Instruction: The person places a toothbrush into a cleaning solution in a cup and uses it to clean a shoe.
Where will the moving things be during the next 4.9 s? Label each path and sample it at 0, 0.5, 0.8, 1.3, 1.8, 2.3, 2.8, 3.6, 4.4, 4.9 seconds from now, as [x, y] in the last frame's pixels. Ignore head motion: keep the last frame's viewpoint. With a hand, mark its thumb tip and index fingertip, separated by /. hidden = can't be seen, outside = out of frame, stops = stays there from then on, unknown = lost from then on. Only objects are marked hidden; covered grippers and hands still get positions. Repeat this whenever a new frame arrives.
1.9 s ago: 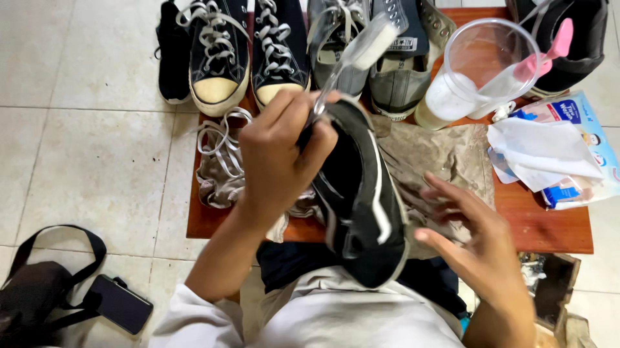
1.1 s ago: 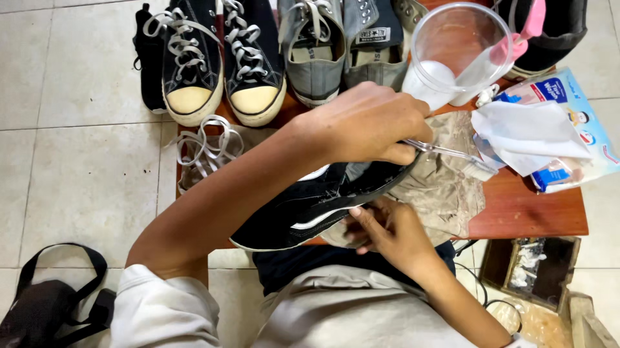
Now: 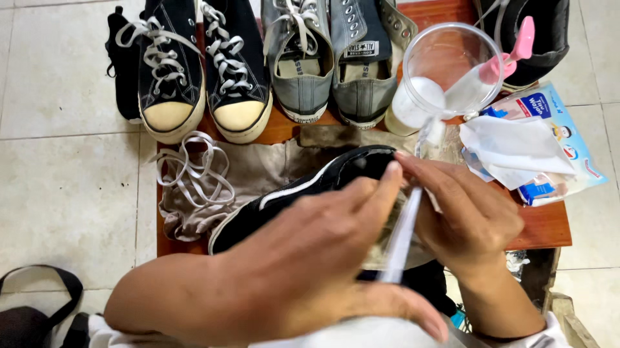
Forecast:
black sneaker with white side stripe: [295, 193] [295, 193] [295, 193] [295, 193] [295, 193] [295, 193] [295, 193] [295, 193] [336, 216] [331, 218]
clear toothbrush: [411, 208] [514, 76] [486, 78] [461, 69] [465, 106] [463, 133] [476, 146] [492, 153] [421, 203] [415, 198]
clear plastic cup: [441, 79] [441, 79] [441, 79] [441, 79] [448, 108] [448, 105] [465, 134] [439, 86] stops
left hand: [436, 341]/[405, 160] [392, 153]/[401, 92] [379, 146]/[382, 99] [392, 109]/[419, 68] [381, 108]/[409, 111] [397, 118]/[408, 107] [415, 130]/[425, 138] [369, 251]/[362, 196] [366, 237]/[365, 227] [367, 237]/[364, 230]
right hand: [419, 171]/[404, 159] [457, 73]/[468, 74] [450, 78]/[469, 71] [423, 117]/[446, 79] [471, 111]/[477, 111] [489, 132]/[520, 140] [445, 140]/[463, 121] [512, 180]/[536, 158] [435, 238]/[432, 196] [430, 228]/[422, 195]

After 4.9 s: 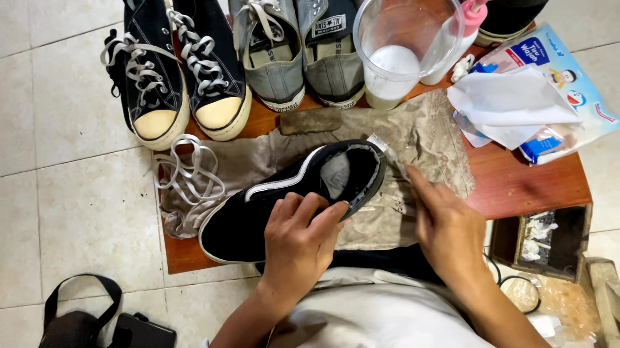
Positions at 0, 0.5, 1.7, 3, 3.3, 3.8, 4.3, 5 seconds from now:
clear toothbrush: [402, 170] [399, 164] [375, 219] [365, 206] [367, 199] [362, 222] [372, 210] [367, 213]
left hand: [347, 214]/[342, 208] [343, 210]/[340, 204] [366, 169]/[358, 179] [368, 169]/[363, 163] [366, 169]/[360, 169] [369, 167]/[362, 170] [366, 179]/[367, 156] [350, 200]/[367, 159]
right hand: [421, 199]/[409, 166] [427, 199]/[405, 162] [372, 242]/[366, 260] [362, 229]/[350, 253] [361, 216]/[353, 236] [357, 249]/[349, 271] [367, 230]/[360, 251] [361, 240]/[354, 260]

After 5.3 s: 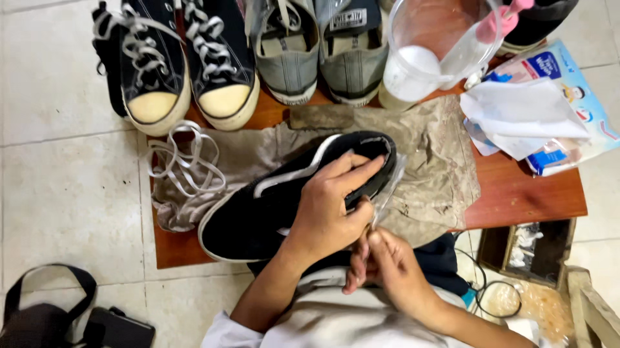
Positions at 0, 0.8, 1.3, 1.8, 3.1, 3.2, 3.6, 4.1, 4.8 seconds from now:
clear toothbrush: [381, 205] [380, 194] [371, 220] [383, 199] [481, 93] [464, 104] [534, 93] [486, 109] [398, 212]
left hand: [360, 200]/[383, 158] [360, 199]/[381, 160] [358, 200]/[381, 158] [359, 198]/[381, 158] [408, 158]/[419, 118] [406, 161]/[417, 121] [399, 156]/[415, 101] [365, 218]/[355, 177] [354, 203]/[340, 191]
right hand: [373, 235]/[363, 256] [373, 224]/[365, 249] [366, 245]/[358, 266] [379, 225]/[367, 245] [495, 83]/[476, 79] [459, 95]/[447, 91] [587, 101]/[569, 103] [503, 141]/[519, 113] [418, 224]/[410, 228]

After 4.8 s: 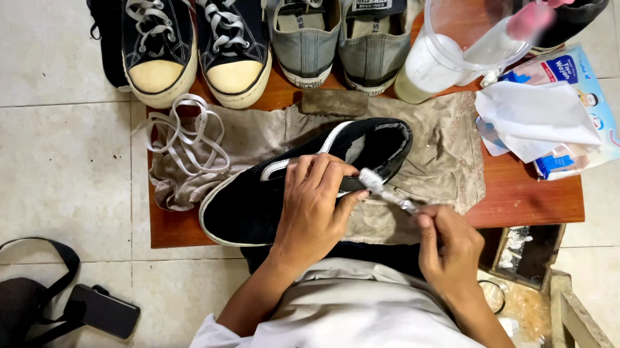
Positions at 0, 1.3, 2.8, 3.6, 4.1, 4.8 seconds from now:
clear toothbrush: [405, 203] [423, 194] [434, 182] [432, 191] [410, 202] [402, 205]
left hand: [366, 190]/[352, 177] [363, 189]/[348, 177] [361, 187]/[347, 175] [362, 185]/[347, 173] [361, 186]/[344, 176] [354, 195]/[350, 169]
right hand: [426, 216]/[415, 220] [445, 214]/[427, 227] [459, 195]/[447, 215] [458, 207]/[443, 222] [432, 221]/[422, 232] [421, 227]/[410, 237]

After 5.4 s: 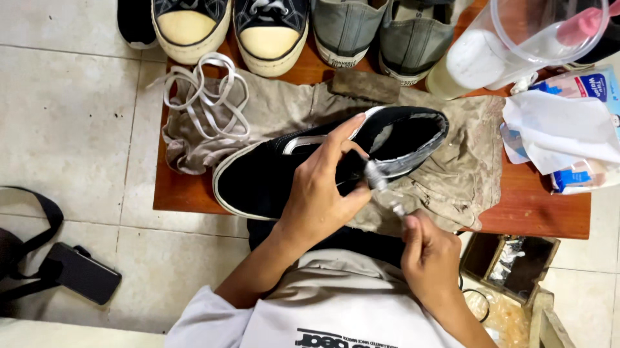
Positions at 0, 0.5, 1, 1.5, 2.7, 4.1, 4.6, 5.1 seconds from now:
clear toothbrush: [395, 205] [412, 188] [393, 178] [406, 174] [396, 179] [393, 177] [390, 176] [406, 174]
left hand: [361, 181]/[361, 119] [360, 186]/[360, 119] [364, 174]/[360, 127] [364, 180]/[361, 126] [359, 174]/[360, 126] [356, 174]/[357, 124] [360, 168]/[351, 128] [369, 173]/[350, 128]
right hand: [413, 219]/[408, 243] [422, 186]/[448, 209] [404, 172]/[444, 199] [418, 169]/[453, 197] [407, 174]/[448, 200] [403, 172]/[448, 195] [403, 171]/[442, 198] [426, 167]/[447, 192]

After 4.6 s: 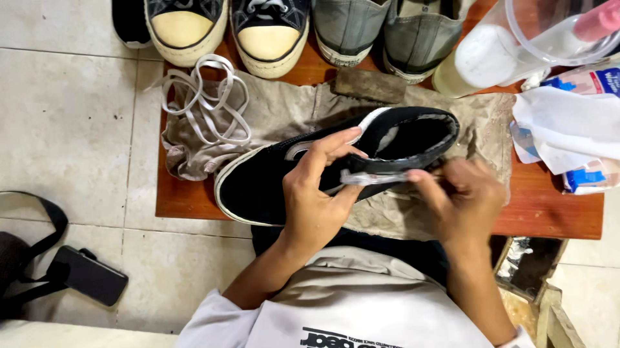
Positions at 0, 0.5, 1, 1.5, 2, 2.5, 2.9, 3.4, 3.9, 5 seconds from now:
clear toothbrush: [395, 177] [411, 174] [433, 172] [438, 179] [430, 183] [458, 180] [454, 180] [449, 183] [439, 179] [574, 101]
left hand: [365, 172]/[355, 133] [374, 177]/[354, 132] [377, 181]/[355, 128] [375, 175]/[354, 127] [376, 178]/[353, 128] [376, 177]/[355, 126] [365, 168]/[350, 123] [349, 157]/[349, 126] [350, 155]/[349, 124] [432, 165]/[429, 115]
right hand: [409, 172]/[449, 199] [432, 167]/[454, 192] [447, 167]/[480, 206] [458, 170]/[482, 210] [449, 175]/[476, 215] [475, 174]/[494, 211] [470, 173]/[502, 208] [464, 175]/[496, 208] [450, 172]/[480, 200] [615, 118]/[613, 125]

